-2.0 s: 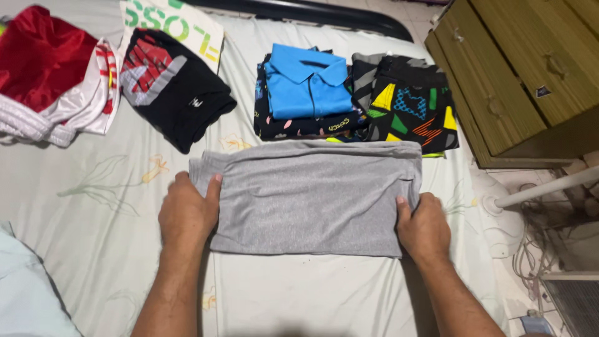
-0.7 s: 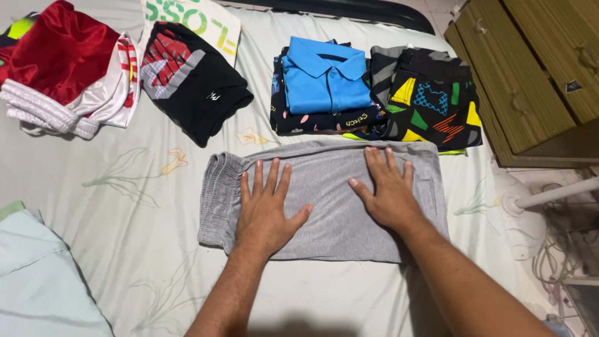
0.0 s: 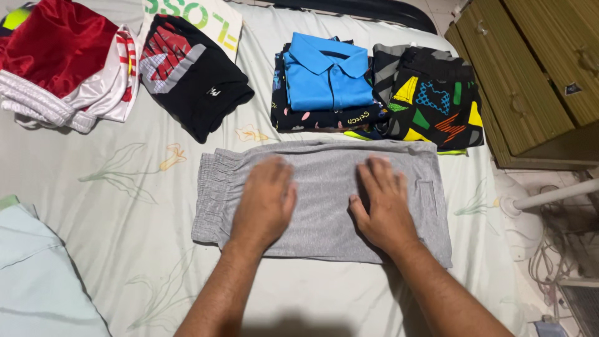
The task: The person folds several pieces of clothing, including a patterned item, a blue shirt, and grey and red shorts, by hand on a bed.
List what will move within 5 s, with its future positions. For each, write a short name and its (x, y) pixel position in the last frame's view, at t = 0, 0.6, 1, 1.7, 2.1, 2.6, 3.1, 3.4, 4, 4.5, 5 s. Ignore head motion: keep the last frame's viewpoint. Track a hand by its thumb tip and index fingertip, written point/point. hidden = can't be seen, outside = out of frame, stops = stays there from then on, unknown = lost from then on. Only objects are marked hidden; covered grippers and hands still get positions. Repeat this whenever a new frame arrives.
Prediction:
grey NBA shorts: (322, 201) (322, 201) (322, 201) (322, 201) (322, 201) (325, 201) (308, 201) (284, 195) (279, 190) (264, 193) (257, 196)
left hand: (297, 186)/(291, 165) (289, 184)/(268, 153) (298, 187)/(292, 158) (292, 182)/(273, 154) (323, 206)/(314, 172) (316, 206)/(310, 176) (304, 178)/(309, 169) (314, 193)/(316, 178) (269, 169)/(265, 145) (212, 174)/(201, 144) (265, 183)/(246, 157)
right hand: (351, 197)/(361, 163) (365, 183)/(379, 152) (345, 183)/(353, 152) (352, 184)/(365, 155) (413, 188)/(441, 170) (420, 188)/(436, 188) (356, 180)/(364, 143) (331, 203)/(335, 179) (303, 235)/(299, 215) (251, 259)/(243, 246) (278, 221)/(282, 186)

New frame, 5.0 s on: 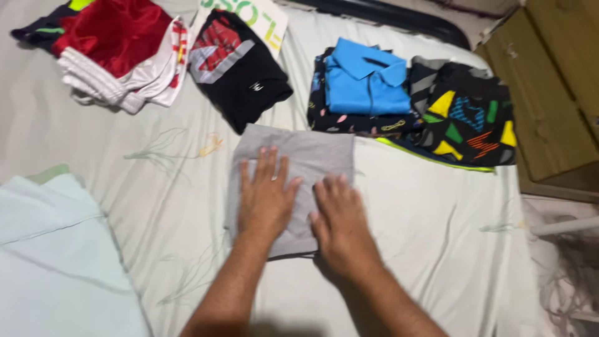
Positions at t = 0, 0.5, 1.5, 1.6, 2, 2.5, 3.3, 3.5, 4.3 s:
grey NBA shorts: (299, 187) (290, 192) (290, 192) (290, 192) (290, 192) (292, 191) (352, 215) (357, 218) (363, 192)
left hand: (301, 177)/(284, 151) (290, 176)/(271, 149) (260, 171)/(235, 149) (260, 170)/(235, 149) (253, 170)/(223, 164) (257, 173)/(234, 171) (288, 221)/(256, 225) (305, 168)/(281, 157) (333, 195)/(324, 187)
right hand: (312, 214)/(318, 182) (318, 197)/(330, 166) (301, 200)/(314, 168) (302, 200)/(315, 169) (321, 194)/(345, 165) (336, 192)/(346, 194) (408, 187)/(403, 186) (429, 202)/(417, 204) (420, 168)/(411, 170)

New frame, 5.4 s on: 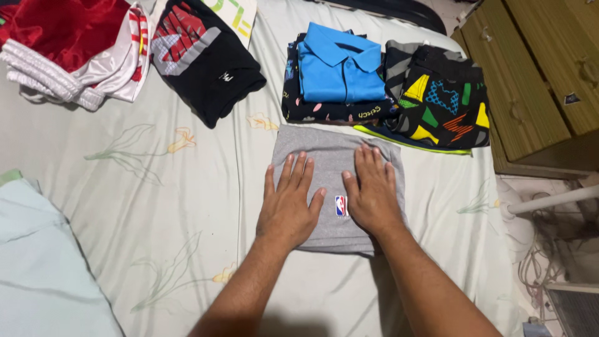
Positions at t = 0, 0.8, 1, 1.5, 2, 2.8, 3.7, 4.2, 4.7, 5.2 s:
left hand: (322, 192)/(308, 160) (313, 184)/(296, 152) (312, 184)/(297, 153) (319, 188)/(304, 159) (338, 203)/(329, 169) (329, 244)/(325, 242) (336, 201)/(322, 165) (323, 200)/(302, 165) (346, 272)/(355, 212) (338, 258)/(356, 216)
right hand: (347, 175)/(360, 149) (405, 148)/(405, 147) (411, 154)/(409, 159) (405, 187)/(407, 195) (374, 192)/(387, 166) (366, 249)/(367, 238) (357, 184)/(366, 157) (357, 182)/(375, 156) (362, 187)/(375, 163) (414, 214)/(415, 206)

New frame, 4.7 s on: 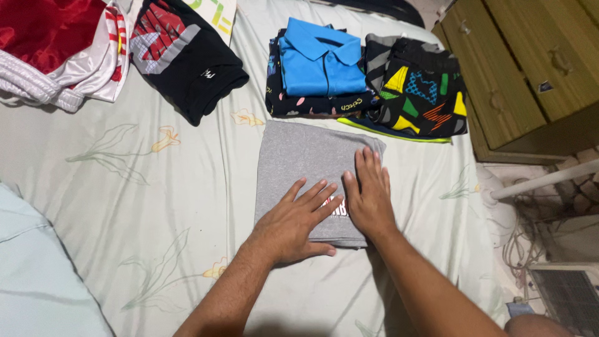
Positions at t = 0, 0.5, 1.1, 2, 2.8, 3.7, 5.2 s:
grey NBA shorts: (318, 178) (318, 178) (326, 182) (426, 156) (411, 79) (420, 84) (420, 84)
left hand: (335, 258)/(342, 199) (327, 245)/(344, 203) (343, 244)/(348, 201) (291, 199)/(283, 170) (290, 200)/(285, 169) (289, 200)/(283, 169) (88, 122)/(65, 101)
right hand: (348, 175)/(361, 151) (400, 198)/(401, 191) (360, 209)/(343, 198) (475, 147)/(458, 135) (434, 116)/(426, 111) (338, 180)/(345, 154) (321, 191)/(331, 159)

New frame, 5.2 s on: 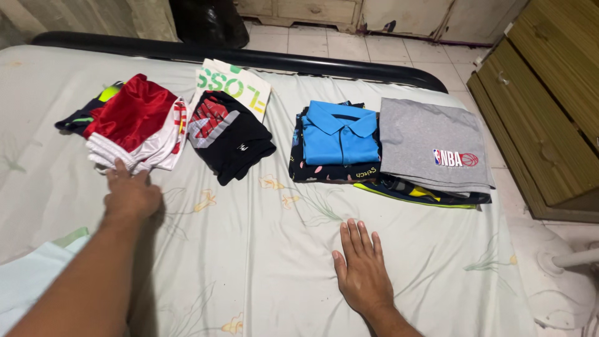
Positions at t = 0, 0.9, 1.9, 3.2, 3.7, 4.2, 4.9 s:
red satin shorts with white waistband: (138, 124) (188, 147) (451, 307) outside outside outside outside
left hand: (157, 187)/(145, 171) (179, 106)/(183, 92) unknown
right hand: (336, 254)/(346, 223) (349, 265)/(359, 234) unknown

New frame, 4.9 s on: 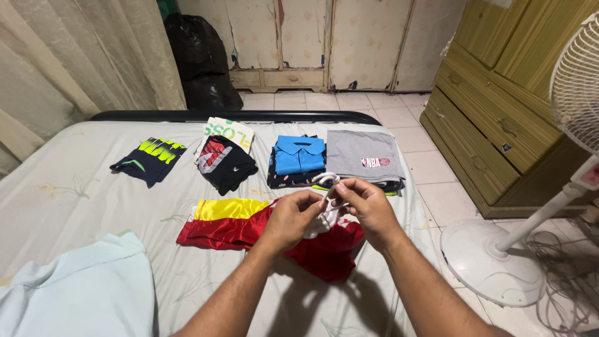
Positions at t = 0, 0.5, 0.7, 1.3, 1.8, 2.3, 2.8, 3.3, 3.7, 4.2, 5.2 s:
red satin shorts with white waistband: (304, 243) (307, 242) (305, 243) (300, 251) (297, 251) (299, 257) (301, 245) (296, 228) (297, 223) (297, 227) (299, 203)
left hand: (323, 206)/(325, 206) (317, 227)/(314, 217) (312, 221)/(311, 208) (329, 227)/(320, 221) (329, 221)/(316, 225) (325, 226)/(324, 225) (317, 194)/(324, 196) (311, 196)/(304, 197) (279, 178)/(272, 171) (270, 187)/(266, 176) (237, 168)/(235, 160)
right hand: (339, 187)/(332, 191) (341, 182)/(338, 184) (341, 181)/(335, 181) (343, 177)/(337, 176) (340, 178)/(334, 179) (337, 179)/(332, 178) (327, 192)/(314, 180) (335, 187)/(338, 182) (351, 193)/(366, 186) (360, 197)/(375, 193) (402, 183)/(411, 173)

